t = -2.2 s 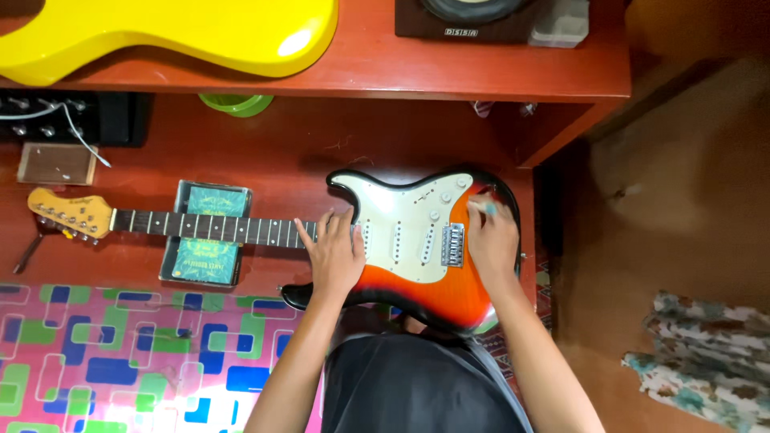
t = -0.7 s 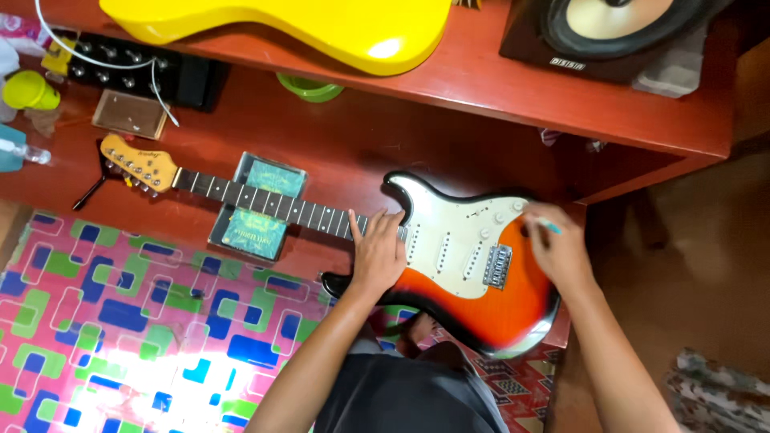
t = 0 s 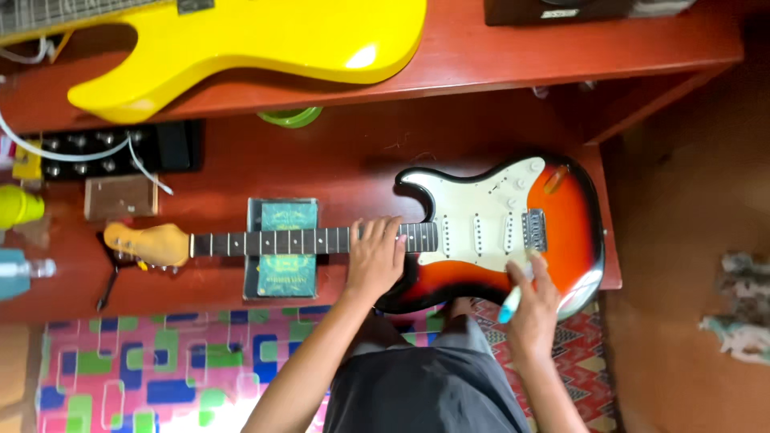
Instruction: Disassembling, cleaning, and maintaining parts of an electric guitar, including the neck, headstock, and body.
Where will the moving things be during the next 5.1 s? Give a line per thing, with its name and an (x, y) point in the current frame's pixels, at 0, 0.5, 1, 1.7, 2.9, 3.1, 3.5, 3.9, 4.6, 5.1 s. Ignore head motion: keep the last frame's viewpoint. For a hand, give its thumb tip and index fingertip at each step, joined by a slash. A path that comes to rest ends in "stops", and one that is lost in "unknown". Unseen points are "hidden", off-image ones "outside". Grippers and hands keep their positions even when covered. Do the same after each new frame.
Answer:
small white brush with teal handle tip: (515, 292) (601, 308) (596, 198) (412, 177) (438, 216) (447, 192) (454, 208) (429, 222) (431, 200) (427, 225)
left hand: (404, 236)/(401, 219) (403, 246)/(405, 221) (479, 248)/(468, 212) (468, 265)/(404, 234) (434, 267)/(398, 215) (434, 269)/(396, 214) (432, 270)/(395, 214) (431, 265)/(387, 209) (429, 263)/(377, 209) (421, 264)/(368, 195)
right hand: (533, 301)/(511, 266) (585, 295)/(575, 307) (576, 199)/(570, 197) (401, 182)/(395, 181) (427, 233)/(420, 228) (430, 212)/(426, 199) (439, 231)/(435, 218) (415, 241)/(411, 234) (418, 222)/(412, 211) (417, 239)/(411, 229)

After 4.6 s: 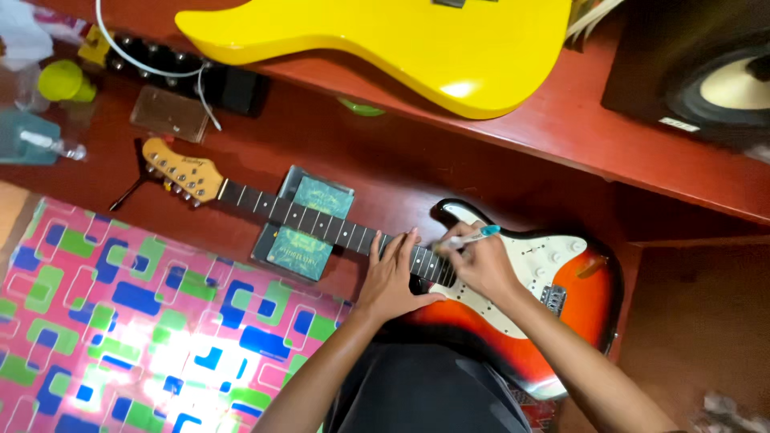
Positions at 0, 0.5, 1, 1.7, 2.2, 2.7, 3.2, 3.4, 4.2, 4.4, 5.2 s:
small white brush with teal handle tip: (467, 238) (454, 261) (468, 236) (421, 265) (425, 268) (450, 227) (440, 216) (415, 226) (387, 273) (402, 231) (401, 234)
left hand: (441, 298)/(413, 228) (435, 296)/(410, 211) (429, 288)/(415, 215) (393, 273)/(392, 236) (392, 273)/(390, 237) (390, 274)/(389, 235) (391, 272)/(387, 234) (391, 273)/(385, 229) (383, 259)/(369, 202) (374, 262)/(371, 203) (353, 246)/(348, 202)
right hand: (445, 254)/(445, 242) (439, 270)/(438, 260) (458, 240)/(457, 232) (406, 258)/(404, 260) (405, 254)/(407, 239) (414, 222)/(415, 220) (425, 223)/(427, 218) (400, 244)/(402, 240) (386, 272)/(383, 264) (378, 241)/(381, 241) (383, 241)/(392, 233)

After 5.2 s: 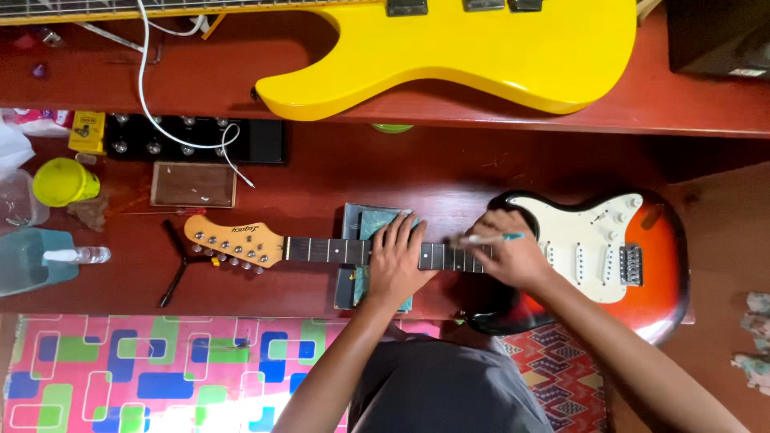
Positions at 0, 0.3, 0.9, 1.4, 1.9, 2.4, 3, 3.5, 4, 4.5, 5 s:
small white brush with teal handle tip: (484, 239) (494, 238) (463, 252) (476, 223) (461, 221) (447, 212) (439, 240) (441, 220) (425, 215) (426, 241) (397, 252)
left hand: (437, 265)/(425, 223) (436, 266)/(424, 223) (437, 267)/(423, 222) (430, 271)/(421, 219) (431, 269)/(419, 217) (423, 273)/(400, 219) (405, 271)/(377, 219) (379, 240)/(380, 212) (365, 244)/(352, 212) (361, 243)/(358, 205) (352, 239)/(354, 209)
right hand: (468, 251)/(473, 241) (469, 254)/(475, 248) (445, 270)/(439, 257) (461, 240)/(462, 233) (446, 233)/(449, 230) (433, 221)/(438, 214) (420, 259)/(424, 251) (426, 231)/(428, 224) (417, 224)/(419, 216) (412, 245)/(418, 242) (381, 255)/(383, 249)

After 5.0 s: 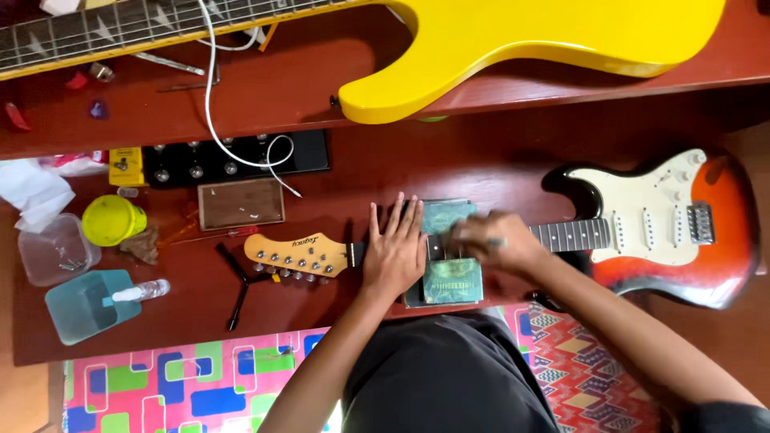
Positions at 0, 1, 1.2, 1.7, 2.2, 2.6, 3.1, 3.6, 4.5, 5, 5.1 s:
small white brush with teal handle tip: (474, 243) (442, 233) (439, 206) (409, 227) (383, 241) (378, 249) (336, 252) (231, 260) (257, 272) (261, 243) (255, 274)
left hand: (427, 235)/(423, 204) (373, 224)/(367, 199) (371, 224)/(367, 199) (356, 229)/(347, 209) (299, 264)/(281, 241) (290, 271)/(253, 273) (268, 278)/(267, 268) (265, 276)/(274, 268) (271, 273)/(286, 262) (265, 270)/(281, 260) (265, 272)/(278, 263)
right hand: (458, 247)/(458, 241) (427, 244)/(424, 232) (429, 211)/(433, 206) (394, 236)/(399, 236) (376, 251)/(375, 248) (366, 259)/(369, 257) (339, 272)/(359, 260) (216, 274)/(233, 261) (251, 292)/(263, 288) (250, 242)/(255, 240) (252, 292)/(258, 295)

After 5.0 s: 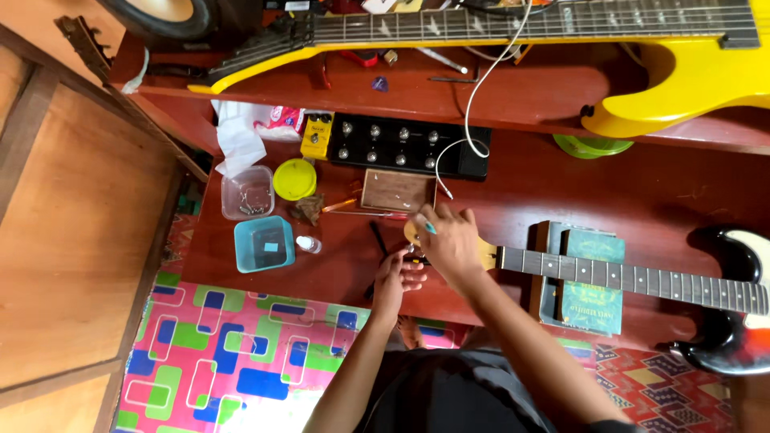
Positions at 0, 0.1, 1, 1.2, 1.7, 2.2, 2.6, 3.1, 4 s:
small white brush with teal handle tip: (425, 225) (414, 251) (434, 256) (437, 269) (457, 252) (454, 266) (487, 255) (481, 268) (495, 310)
left hand: (398, 255)/(409, 251) (397, 258)/(406, 253) (417, 255)/(418, 254) (420, 258)/(421, 257) (435, 260)/(437, 259) (442, 267)/(443, 267) (441, 267)/(445, 272) (449, 274)/(446, 278) (450, 278)/(449, 274)
right hand: (416, 222)/(420, 221) (408, 266)/(412, 269) (423, 262)/(432, 262) (428, 283)/(429, 275) (447, 279)/(458, 275) (442, 276)/(439, 271) (461, 262)/(466, 259) (465, 270)/(464, 271) (475, 305)/(479, 291)

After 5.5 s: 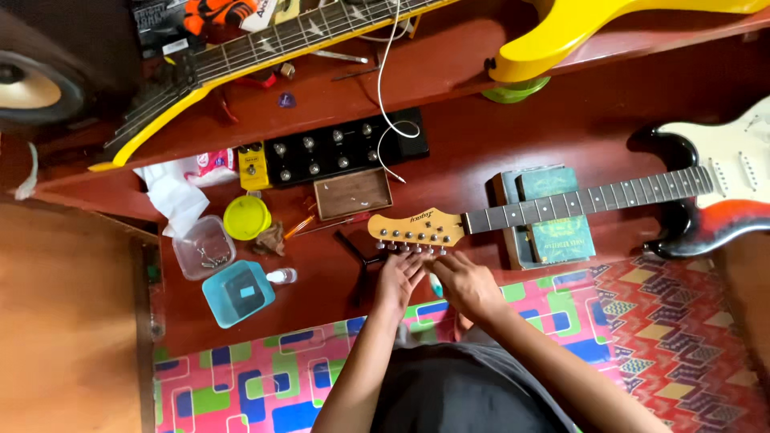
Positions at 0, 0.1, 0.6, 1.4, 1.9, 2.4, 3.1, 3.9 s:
small white brush with teal handle tip: (433, 278) (436, 285) (424, 286) (401, 282) (404, 273) (436, 223) (462, 209) (398, 301)
left hand: (406, 255)/(413, 250) (401, 255)/(408, 252) (389, 251)/(400, 247) (372, 246)/(396, 243) (372, 248)/(388, 239) (379, 253)/(374, 250) (433, 258)/(418, 251) (270, 301)/(263, 296)
right hand: (437, 273)/(433, 275) (435, 272)/(433, 273) (417, 261)/(417, 262) (391, 269)/(393, 265) (384, 272)/(384, 266) (417, 230)/(419, 231) (440, 219)/(445, 210) (403, 296)/(381, 281)

